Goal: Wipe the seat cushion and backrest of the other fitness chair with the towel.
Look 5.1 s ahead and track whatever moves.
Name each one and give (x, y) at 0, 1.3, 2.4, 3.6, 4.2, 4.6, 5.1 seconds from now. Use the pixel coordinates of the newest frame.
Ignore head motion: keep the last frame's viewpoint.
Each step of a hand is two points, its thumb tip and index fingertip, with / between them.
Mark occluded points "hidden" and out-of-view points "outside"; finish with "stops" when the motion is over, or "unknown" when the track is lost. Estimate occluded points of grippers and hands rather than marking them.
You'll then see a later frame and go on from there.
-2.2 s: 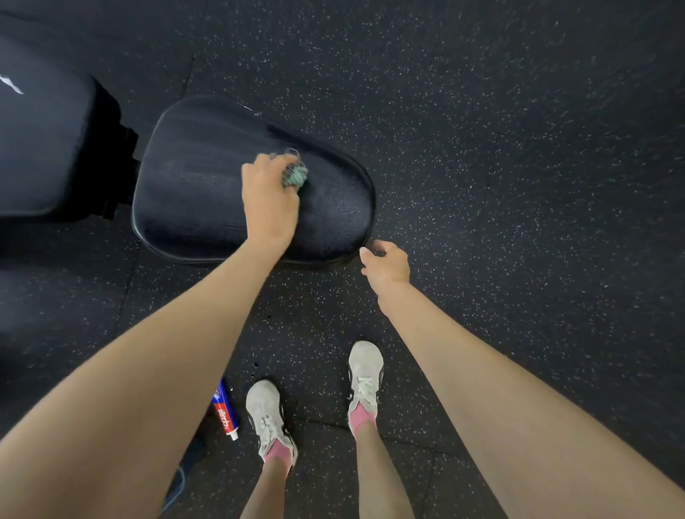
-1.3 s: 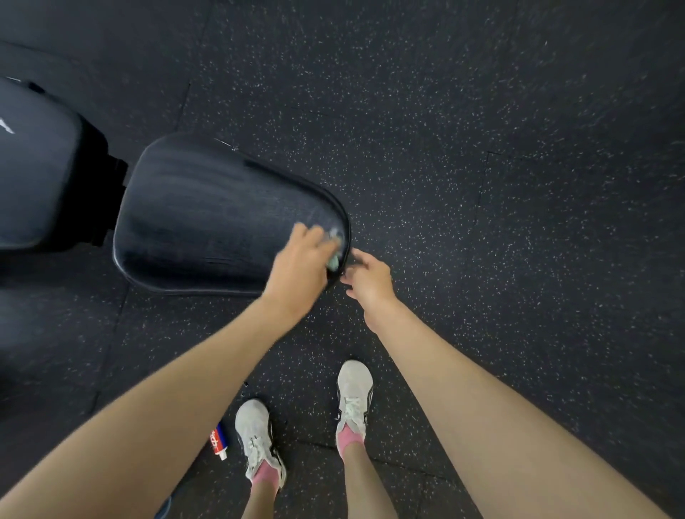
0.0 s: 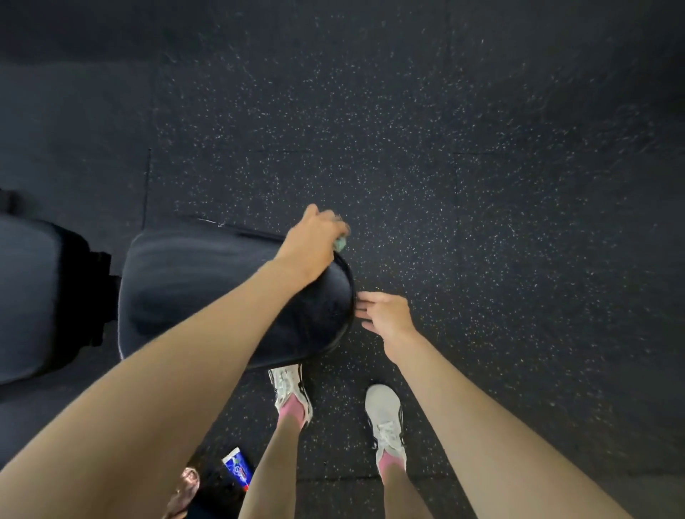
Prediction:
green and black mesh towel: (340, 242) (353, 330) (247, 363) (121, 357) (122, 345) (105, 356) (118, 324)
left hand: (321, 237)/(341, 227) (336, 359)/(349, 349) (236, 382)/(243, 378) (115, 373)/(109, 350) (118, 361)/(115, 335) (101, 371)/(94, 345) (113, 336)/(115, 312)
right hand: (374, 313)/(357, 299) (361, 346)/(349, 342) (300, 367)/(294, 368) (167, 387)/(163, 358) (167, 379)/(172, 344) (159, 376)/(171, 342) (147, 325)/(151, 285)

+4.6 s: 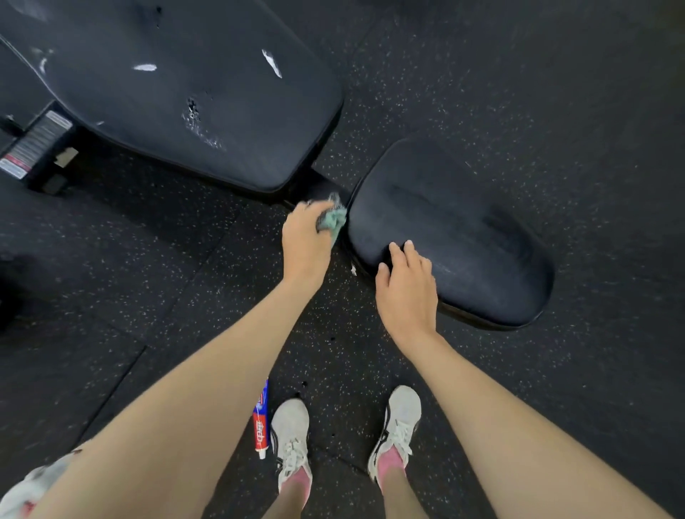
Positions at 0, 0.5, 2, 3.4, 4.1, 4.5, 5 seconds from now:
green and black mesh towel: (333, 217) (346, 198) (451, 145) (476, 162) (519, 194) (489, 180) (389, 122)
left hand: (321, 228)/(329, 202) (336, 205)/(350, 187) (440, 132)/(451, 134) (465, 155)/(476, 146) (506, 186)/(519, 179) (482, 169)/(492, 164) (388, 118)/(392, 120)
right hand: (386, 261)/(397, 240) (392, 213)/(409, 183) (494, 195)/(501, 187) (514, 210)/(499, 202) (518, 211)/(504, 209) (506, 204)/(499, 202) (489, 182)/(483, 181)

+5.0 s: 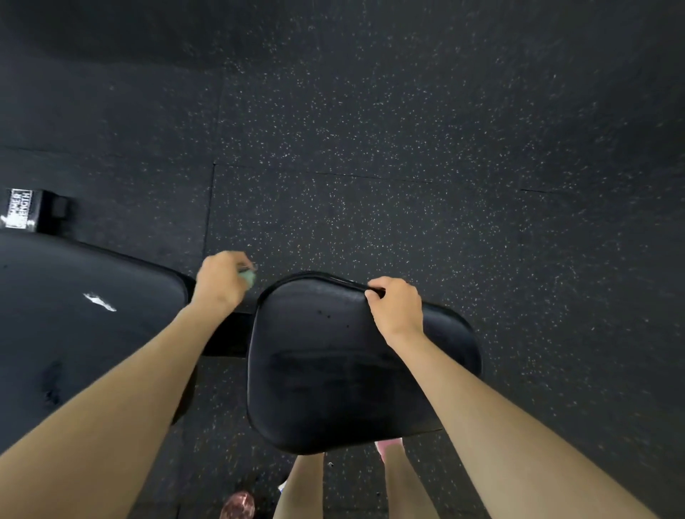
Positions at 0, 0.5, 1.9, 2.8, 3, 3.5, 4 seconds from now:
green and black mesh towel: (247, 277) (347, 273) (315, 259) (373, 274) (403, 282) (382, 279) (456, 282)
left hand: (243, 277)/(250, 272) (331, 270)/(349, 272) (299, 264)/(305, 258) (367, 276)/(361, 270) (397, 284)/(387, 273) (370, 280)/(366, 269) (453, 289)/(451, 281)
right hand: (370, 289)/(368, 281) (369, 283)/(361, 284) (403, 287)/(398, 305) (424, 300)/(415, 302) (426, 303)/(415, 304) (448, 316)/(433, 310) (481, 288)/(455, 303)

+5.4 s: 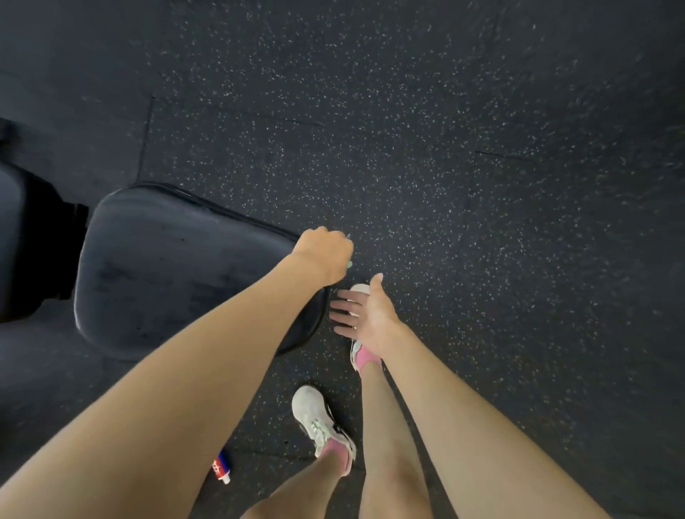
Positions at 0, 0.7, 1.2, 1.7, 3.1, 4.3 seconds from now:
green and black mesh towel: (349, 263) (356, 307) (356, 315) (336, 361) (207, 364) (209, 363)
left hand: (340, 259)/(339, 249) (344, 297)/(362, 292) (344, 327)/(346, 315) (302, 359)/(307, 358) (215, 371)/(198, 368) (224, 360)/(207, 365)
right hand: (378, 274)/(337, 296) (387, 317)/(342, 320) (403, 319)/(358, 316) (375, 294)/(348, 296) (291, 347)/(301, 313) (283, 343)/(282, 320)

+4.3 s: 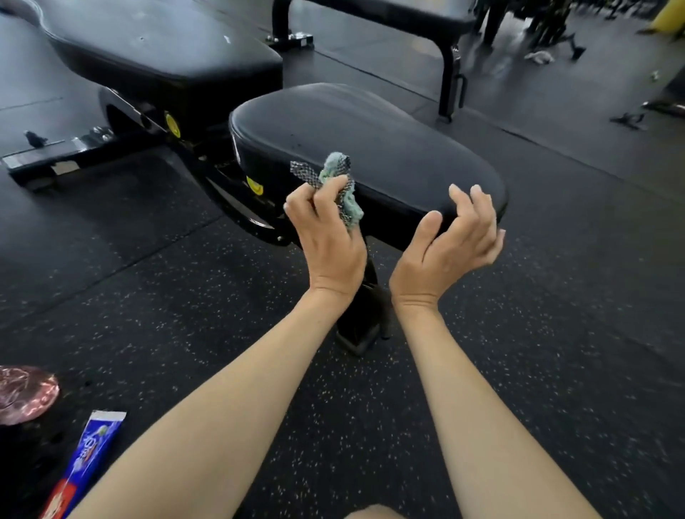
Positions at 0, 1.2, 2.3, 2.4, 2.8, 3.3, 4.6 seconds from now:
green and black mesh towel: (337, 187) (287, 119) (232, 159) (225, 161) (236, 144) (207, 173) (220, 138)
left hand: (342, 211)/(342, 176) (260, 121)/(281, 98) (231, 174)/(221, 148) (221, 181)/(210, 152) (234, 159)/(229, 139) (204, 184)/(200, 170) (219, 160)/(215, 127)
right hand: (441, 210)/(452, 189) (348, 204)/(345, 168) (346, 199)/(347, 162) (338, 192)/(337, 154) (290, 177)/(281, 136) (278, 165)/(279, 142) (258, 148)/(258, 127)

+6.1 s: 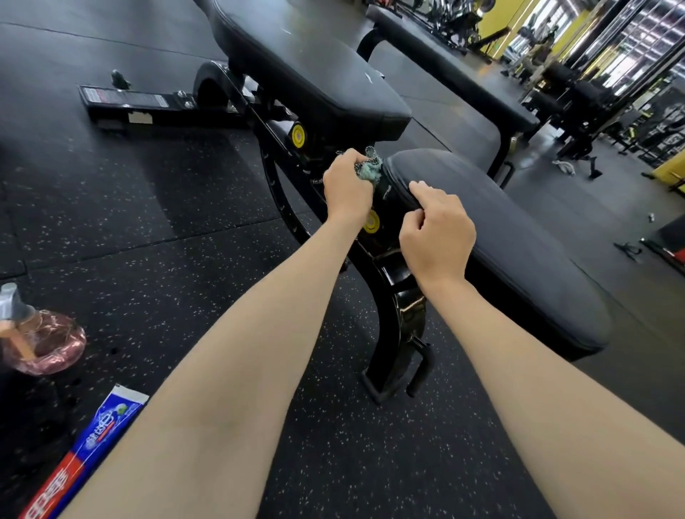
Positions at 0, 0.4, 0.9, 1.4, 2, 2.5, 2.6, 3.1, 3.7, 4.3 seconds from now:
green and black mesh towel: (368, 169) (364, 168) (390, 224) (376, 183) (375, 186) (387, 207) (371, 183) (378, 172) (378, 167) (367, 160)
left hand: (352, 184)/(365, 167) (362, 173)/(365, 160) (379, 233)/(394, 215) (368, 186)/(374, 175) (369, 191)/(375, 176) (384, 208)/(386, 192) (369, 186)/(373, 176) (379, 194)/(356, 154) (367, 189)/(373, 167) (367, 176)/(369, 158)

